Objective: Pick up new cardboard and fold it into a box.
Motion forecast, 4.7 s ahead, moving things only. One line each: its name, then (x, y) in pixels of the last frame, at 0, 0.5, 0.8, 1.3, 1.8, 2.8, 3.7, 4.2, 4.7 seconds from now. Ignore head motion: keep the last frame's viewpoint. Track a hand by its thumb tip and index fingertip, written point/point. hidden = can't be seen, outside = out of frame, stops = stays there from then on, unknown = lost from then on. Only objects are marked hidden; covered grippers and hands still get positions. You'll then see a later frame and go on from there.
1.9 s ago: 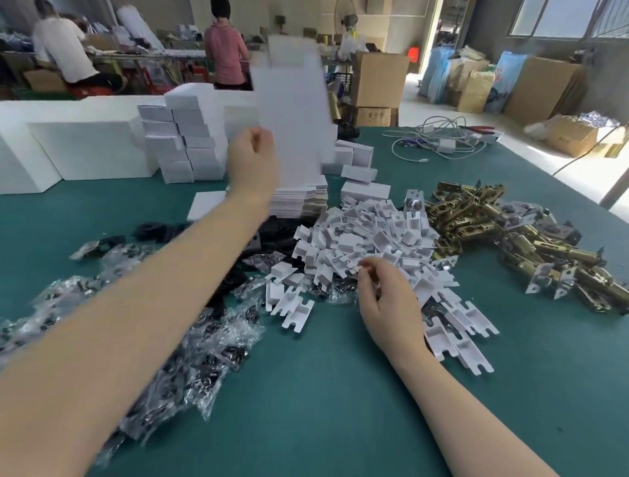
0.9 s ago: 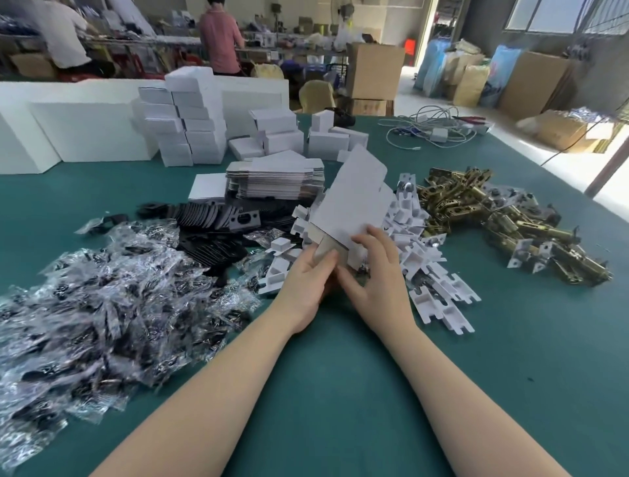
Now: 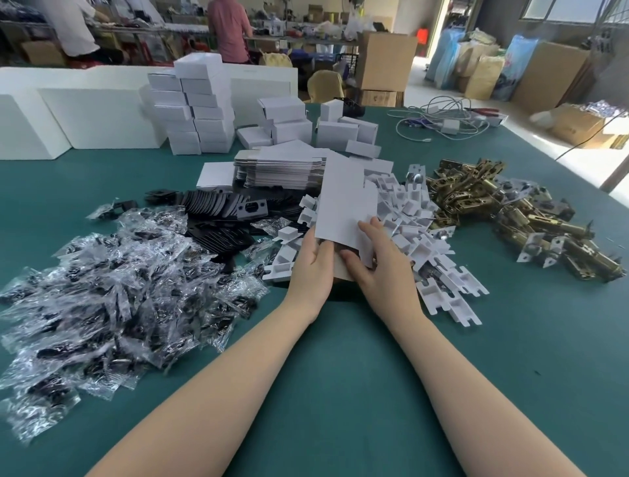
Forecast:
white cardboard box: (345, 208) (333, 203) (328, 211) (355, 219) (340, 226) (349, 245) (341, 245) (346, 222) (337, 212)
left hand: (334, 242)/(338, 218) (316, 243)/(316, 212) (318, 245)/(303, 201) (358, 256)/(339, 208) (329, 236)/(323, 212) (331, 238)/(333, 237) (319, 224)/(323, 247) (342, 226)/(296, 195) (332, 239)/(332, 201)
right hand: (343, 249)/(360, 220) (350, 246)/(354, 213) (357, 243)/(361, 214) (375, 238)/(373, 214) (350, 258)/(341, 238) (365, 229)/(356, 246) (367, 226)/(371, 256) (374, 224)/(370, 248) (347, 238)/(360, 207)

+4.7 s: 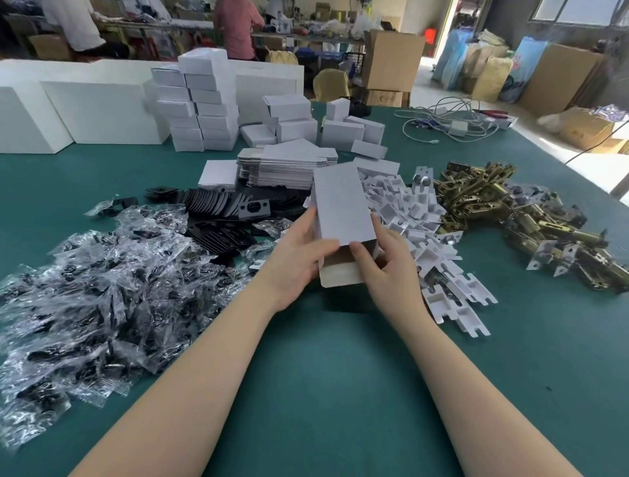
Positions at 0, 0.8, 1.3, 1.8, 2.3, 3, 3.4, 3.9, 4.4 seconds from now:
white cardboard box: (344, 214) (353, 233) (352, 235) (348, 227) (351, 229) (347, 202) (336, 255) (328, 258) (330, 259)
left hand: (338, 243)/(338, 203) (331, 244)/(341, 217) (343, 242)/(338, 236) (327, 225)/(333, 217) (347, 239)/(349, 234) (359, 247)/(350, 232) (370, 275)/(361, 213) (371, 275)/(348, 222) (368, 276)/(347, 224)
right hand: (353, 242)/(367, 209) (379, 240)/(371, 215) (360, 249)/(368, 237) (355, 254)/(356, 242) (370, 231)/(371, 241) (368, 235)/(385, 229) (374, 233)/(379, 204) (378, 227)/(370, 218) (371, 229)/(368, 213)

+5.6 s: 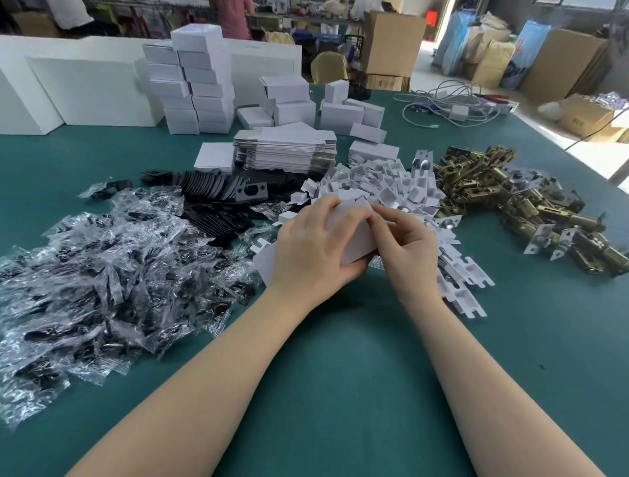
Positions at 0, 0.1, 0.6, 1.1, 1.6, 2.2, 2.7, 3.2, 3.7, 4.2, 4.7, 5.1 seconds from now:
left hand: (363, 256)/(360, 209) (361, 255)/(355, 207) (362, 243)/(345, 193) (358, 237)/(338, 185) (359, 236)/(340, 184) (360, 238)/(344, 191) (360, 236)/(344, 193) (365, 242)/(356, 196) (365, 248)/(364, 204) (364, 249)/(359, 196) (357, 229)/(346, 188) (361, 219)/(353, 173)
right hand: (371, 218)/(368, 206) (369, 220)/(363, 203) (367, 220)/(363, 202) (370, 212)/(366, 208) (372, 210)/(365, 222) (373, 212)/(369, 222) (370, 216)/(378, 199) (374, 213)/(374, 211) (377, 212)/(380, 212) (373, 215)/(367, 195) (356, 232)/(358, 188) (355, 251)/(353, 209)

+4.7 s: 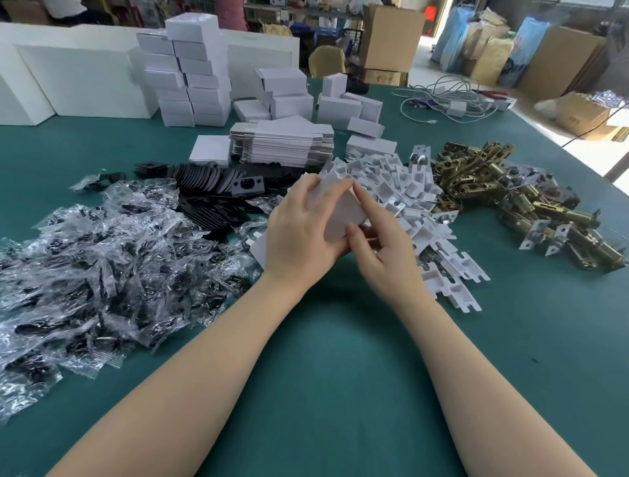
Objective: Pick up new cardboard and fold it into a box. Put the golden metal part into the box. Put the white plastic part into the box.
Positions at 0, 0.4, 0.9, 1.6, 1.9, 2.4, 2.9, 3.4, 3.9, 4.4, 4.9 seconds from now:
white cardboard box: (318, 220) (326, 234) (356, 217) (359, 219) (360, 218) (357, 218) (362, 221) (351, 218) (345, 215) stops
golden metal latch: hidden hidden hidden (540, 207) (540, 201) (568, 145) (388, 137) (368, 170) hidden hidden hidden
white plastic part: (435, 281) (435, 281) (435, 281) (435, 281) (435, 281) (435, 281) (435, 281) (435, 281) (435, 281) (401, 241) hidden
left hand: (352, 223)/(342, 182) (357, 212)/(349, 167) (361, 224)/(347, 201) (356, 236)/(352, 199) (356, 235)/(351, 197) (355, 234)/(348, 197) (359, 241)/(351, 206) (344, 238)/(338, 203) (340, 235)/(334, 201) (344, 237)/(332, 202) (342, 241)/(331, 206)
right hand: (351, 225)/(354, 181) (350, 245)/(349, 203) (357, 235)/(367, 214) (538, 208)/(543, 194) (551, 213)/(534, 201) (568, 134)/(575, 140) (406, 115)/(406, 100) (377, 146)/(374, 135) (424, 224)/(433, 229) (399, 235)/(407, 235) (378, 177)/(388, 177)

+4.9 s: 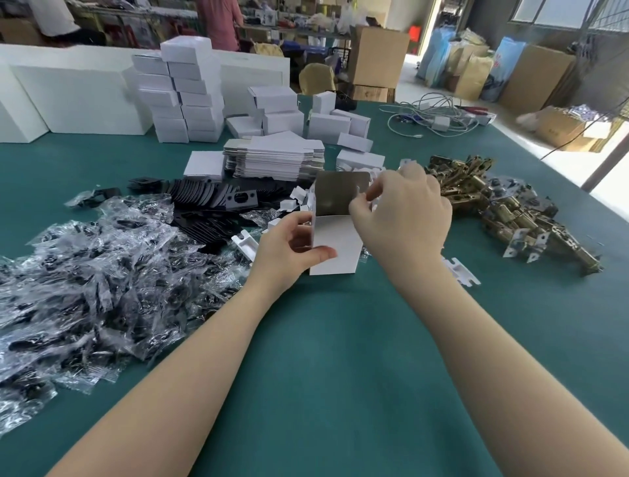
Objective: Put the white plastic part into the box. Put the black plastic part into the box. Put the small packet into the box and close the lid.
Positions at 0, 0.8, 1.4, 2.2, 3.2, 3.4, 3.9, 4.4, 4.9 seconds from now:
white plastic part: hidden (334, 291) (334, 291) (334, 291) (334, 291) (334, 291) (334, 291) (338, 288) (233, 179)
black plastic plate: (242, 199) (241, 192) (241, 188) (264, 180) (352, 197) (356, 204) hidden hidden hidden
left hand: (335, 252)/(323, 219) (254, 159)/(266, 131) (239, 169)/(230, 187) (258, 182)/(277, 173) (344, 197)/(355, 192) (347, 200)/(355, 201) (344, 216)/(340, 218) (348, 295)/(337, 283) (246, 186)/(240, 165)
right hand: (367, 192)/(376, 191) (332, 247)/(341, 229) (332, 242)/(343, 229) (334, 241)/(344, 233) (333, 239)/(342, 236) (333, 241)/(342, 235) (332, 242)/(340, 243) (332, 244)/(343, 240) (333, 242)/(341, 236)

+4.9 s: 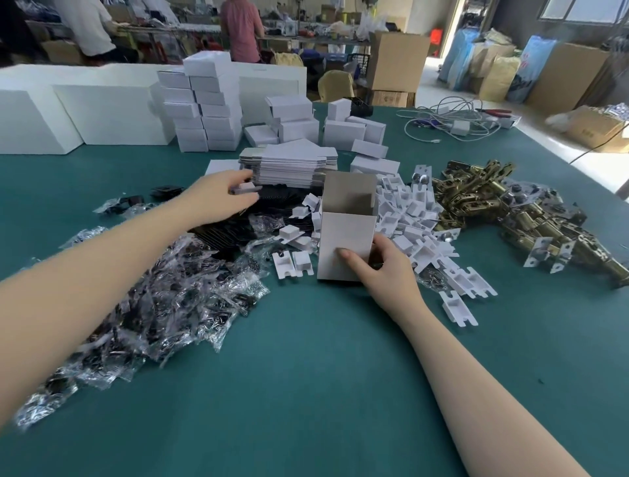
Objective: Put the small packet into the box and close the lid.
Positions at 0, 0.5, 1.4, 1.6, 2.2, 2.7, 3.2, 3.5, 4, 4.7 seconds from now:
white cardboard box: (347, 231) (347, 232) (347, 232) (346, 231) (346, 234) (349, 232) (347, 239) (344, 244) stops
white plastic part: (246, 187) (256, 207) stops
small clear packet of screws: hidden (175, 223) (191, 196) (211, 168) hidden hidden hidden hidden hidden hidden
left hand: (258, 193)/(254, 173) (174, 229)/(172, 216) (194, 186)/(197, 197) (215, 153)/(221, 157) (356, 203)/(362, 201) (332, 214)/(329, 187) (331, 211)/(325, 186) (331, 233)/(341, 209) (332, 212)/(339, 203) (334, 216)/(340, 202)
right hand: (342, 249)/(351, 243) (343, 250)/(351, 244) (342, 251)/(350, 241) (342, 249)/(350, 242) (341, 246)/(351, 241) (350, 245)/(377, 201) (369, 215)/(379, 186) (360, 233)/(361, 220) (360, 213)/(364, 208) (362, 218)/(367, 212)

